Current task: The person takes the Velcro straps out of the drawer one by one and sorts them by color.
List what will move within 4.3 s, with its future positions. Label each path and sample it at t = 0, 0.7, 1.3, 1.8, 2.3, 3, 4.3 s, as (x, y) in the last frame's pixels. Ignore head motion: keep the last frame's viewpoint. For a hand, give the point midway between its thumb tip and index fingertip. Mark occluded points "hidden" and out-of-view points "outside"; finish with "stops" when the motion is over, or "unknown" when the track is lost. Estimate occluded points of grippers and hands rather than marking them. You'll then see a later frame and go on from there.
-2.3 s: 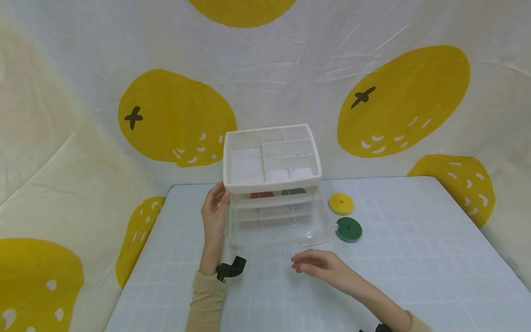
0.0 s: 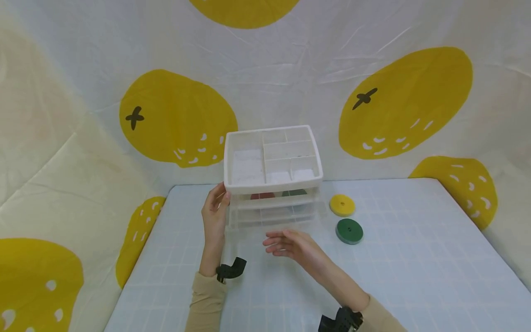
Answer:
clear plastic drawer with dividers: (277, 212) (277, 206) (276, 203) (275, 200) stops
right hand: (272, 234) (271, 220) (269, 213) (268, 209) (269, 205) (267, 199) (272, 216)

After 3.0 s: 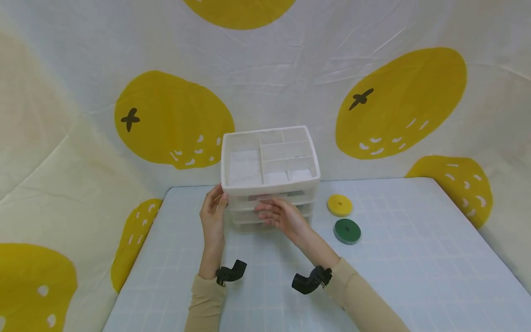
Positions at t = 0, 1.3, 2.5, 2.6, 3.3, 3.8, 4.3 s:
clear plastic drawer: (271, 214) (273, 213) (273, 218) (273, 219) (273, 227) (274, 231) (274, 233)
right hand: (265, 200) (270, 217) (270, 224) (270, 226) (272, 244) (271, 251) (271, 255)

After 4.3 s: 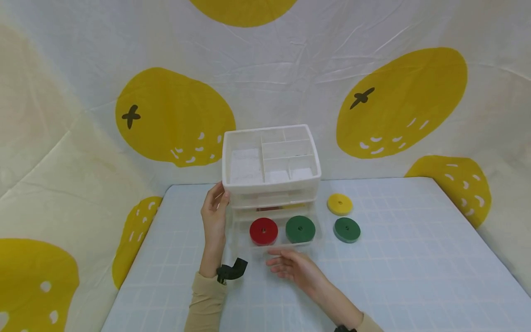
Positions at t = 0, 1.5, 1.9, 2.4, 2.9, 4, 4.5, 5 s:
green Velcro strap roll: (300, 229) (300, 229) (300, 229) (300, 229) (300, 229) (299, 228) (304, 224) (311, 219)
right hand: (272, 253) (295, 243) (296, 235) (298, 233) (296, 237) (294, 234) (299, 228) (306, 224)

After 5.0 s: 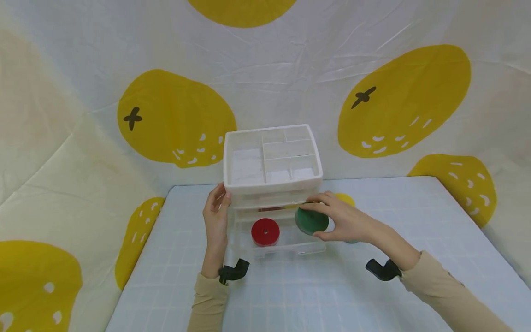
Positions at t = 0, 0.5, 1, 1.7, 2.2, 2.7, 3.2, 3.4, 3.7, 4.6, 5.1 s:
green Velcro strap roll: (312, 219) (330, 221) (353, 224) (378, 225) stops
right hand: (307, 224) (327, 226) (351, 226) (374, 226) (378, 227) (376, 230) (376, 229) (375, 229) (372, 225) (343, 213) (319, 214)

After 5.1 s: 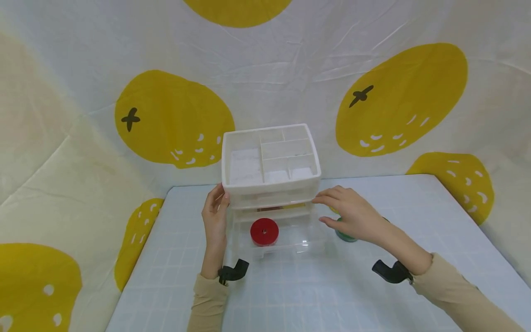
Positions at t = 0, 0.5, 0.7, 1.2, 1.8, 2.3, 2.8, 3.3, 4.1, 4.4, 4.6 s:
red Velcro strap roll: (265, 231) (265, 231) (265, 231) (265, 231) (263, 233) (264, 233) (263, 233) (266, 230) (277, 224) (288, 221) (294, 221)
right hand: (317, 213) (296, 217) (285, 222) (270, 231) (260, 237) (259, 239) (259, 239) (261, 237) (271, 228) (283, 226) (291, 224)

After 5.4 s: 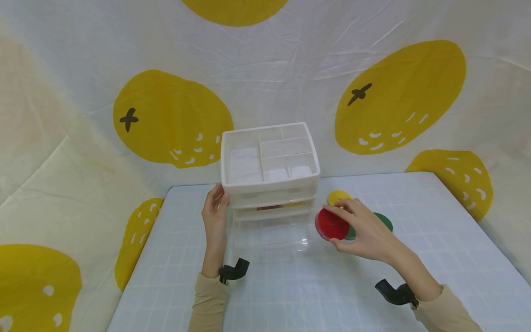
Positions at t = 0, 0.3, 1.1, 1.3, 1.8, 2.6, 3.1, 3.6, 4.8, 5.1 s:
red Velcro strap roll: (332, 224) (344, 232) (355, 254) stops
right hand: (329, 228) (341, 236) (351, 256) (353, 258) (355, 257) (352, 255) (340, 256) (309, 270) (272, 256) (272, 253)

